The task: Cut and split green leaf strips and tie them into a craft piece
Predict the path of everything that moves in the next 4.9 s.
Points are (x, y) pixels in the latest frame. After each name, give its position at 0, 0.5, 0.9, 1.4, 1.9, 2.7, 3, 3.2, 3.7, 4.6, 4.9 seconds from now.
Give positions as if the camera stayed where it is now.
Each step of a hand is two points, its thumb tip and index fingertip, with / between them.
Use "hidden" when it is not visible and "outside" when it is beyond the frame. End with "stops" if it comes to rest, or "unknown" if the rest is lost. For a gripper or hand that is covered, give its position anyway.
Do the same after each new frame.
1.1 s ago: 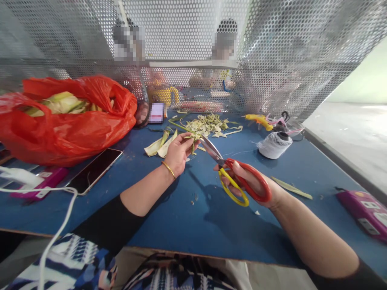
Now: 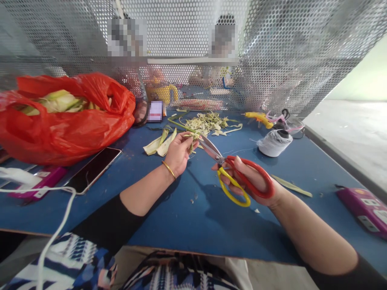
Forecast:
small tied leaf craft piece: (192, 140) (191, 138) (192, 138) (193, 140) (194, 141) (192, 141) (194, 142) (195, 142) (194, 142) (200, 146) (207, 149)
left hand: (195, 137)/(190, 135) (195, 136)/(188, 136) (194, 137)/(188, 136) (196, 139)/(190, 138) (198, 139)/(191, 138) (193, 137)/(187, 136) (195, 140)/(190, 138) (197, 141)/(191, 139) (197, 140)/(192, 139) (201, 142)/(198, 142) (207, 146)/(202, 145)
right hand: (233, 156)/(218, 172) (232, 156)/(219, 174) (232, 156)/(219, 174) (228, 156)/(217, 173) (223, 159)/(216, 175) (233, 158)/(216, 174) (232, 156)/(217, 176) (230, 156)/(217, 175) (224, 158)/(217, 175) (226, 169)/(227, 166) (224, 151)/(222, 153)

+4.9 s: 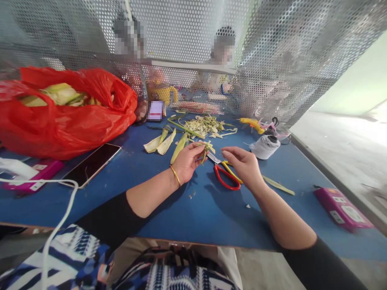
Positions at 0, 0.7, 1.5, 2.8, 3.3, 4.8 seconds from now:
left hand: (206, 146)/(202, 145) (207, 147)/(206, 149) (214, 150)/(207, 151) (213, 148)/(206, 152) (212, 149)/(209, 151) (209, 147)/(204, 150)
right hand: (222, 151)/(219, 153) (205, 148)/(210, 151) (211, 145)/(213, 150) (208, 155)/(209, 163) (205, 156)/(208, 166) (199, 158)/(204, 161)

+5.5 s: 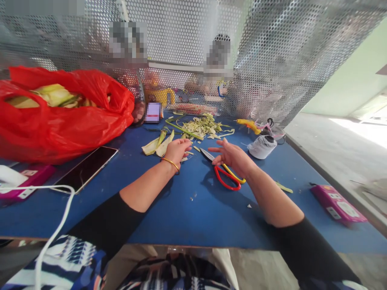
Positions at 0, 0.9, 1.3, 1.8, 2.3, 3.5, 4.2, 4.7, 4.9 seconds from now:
narrow green leaf strip: (284, 188) (273, 181) (276, 174) stops
long green husk leaf: (152, 146) (152, 146) (152, 146) (154, 142) (191, 137) (199, 158) (191, 152) (202, 156) (203, 156)
left hand: (195, 142)/(190, 142) (187, 137)/(187, 137) (155, 133)/(158, 134) (152, 149)/(151, 149) (185, 145)/(182, 146) (201, 161)/(199, 167) (190, 152)/(190, 159) (198, 158)/(194, 167) (198, 157)/(192, 166)
right hand: (215, 141)/(209, 143) (282, 184)/(278, 188) (233, 161)/(230, 160) (188, 172)/(191, 173) (192, 152)/(196, 155) (212, 144)/(217, 148) (211, 156)/(212, 151) (213, 152)/(214, 158) (213, 155)/(217, 162)

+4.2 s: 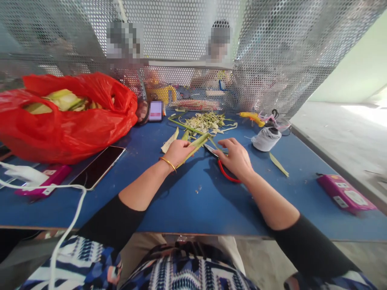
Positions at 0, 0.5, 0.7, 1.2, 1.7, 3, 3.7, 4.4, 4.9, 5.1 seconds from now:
long green husk leaf: (195, 147) (205, 151) (206, 150) (204, 150) (205, 149) (192, 143) (188, 143) (201, 141) (196, 144) (191, 143)
slim yellow-green husk leaf: hidden hidden hidden hidden hidden hidden hidden (181, 138) (173, 136) (173, 136)
left hand: (193, 147)/(194, 154) (201, 153)/(198, 161) (201, 152)/(196, 161) (204, 150)/(202, 158) (203, 151)/(203, 160) (194, 146)/(196, 148) (194, 145)/(191, 143) (184, 137)/(184, 141) (197, 141)/(193, 145) (195, 143)/(194, 147)
right hand: (214, 150)/(216, 146) (216, 146)/(218, 153) (217, 150)/(220, 156) (234, 135)/(231, 135) (226, 142)/(225, 145) (221, 142)/(228, 150) (186, 157)/(194, 156) (205, 145)/(204, 152) (200, 147)/(201, 154) (195, 149)/(199, 154)

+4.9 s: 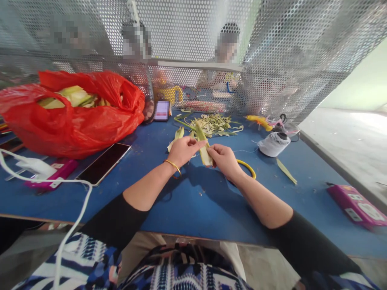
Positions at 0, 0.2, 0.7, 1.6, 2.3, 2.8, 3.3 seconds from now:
long green husk leaf: (203, 145) (198, 144) (196, 142) (216, 134) (239, 125) (199, 145) (211, 146)
left hand: (203, 142)/(198, 146) (201, 145)/(200, 149) (200, 141)/(197, 143) (206, 141)/(200, 147) (198, 153)/(194, 157) (202, 141)/(194, 148) (178, 121)/(176, 131)
right hand: (206, 149)/(207, 156) (201, 150)/(205, 156) (202, 156)/(202, 155) (217, 143)/(221, 147) (236, 133)/(240, 137) (199, 154)/(209, 161) (208, 151)/(220, 157)

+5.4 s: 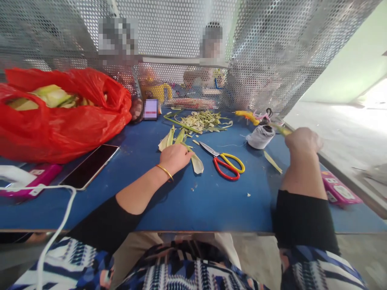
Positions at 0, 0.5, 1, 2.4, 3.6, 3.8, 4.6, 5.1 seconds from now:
pale tapered husk leaf: (196, 161) (199, 149) (207, 148) (209, 132) (210, 130) (207, 131) (200, 132) (198, 137)
left hand: (193, 154)/(185, 163) (195, 159)/(194, 162) (202, 162)/(202, 160) (126, 175)/(134, 164) (126, 152)/(130, 145) (170, 138)/(168, 151) (199, 147)/(197, 148) (199, 147)/(199, 149)

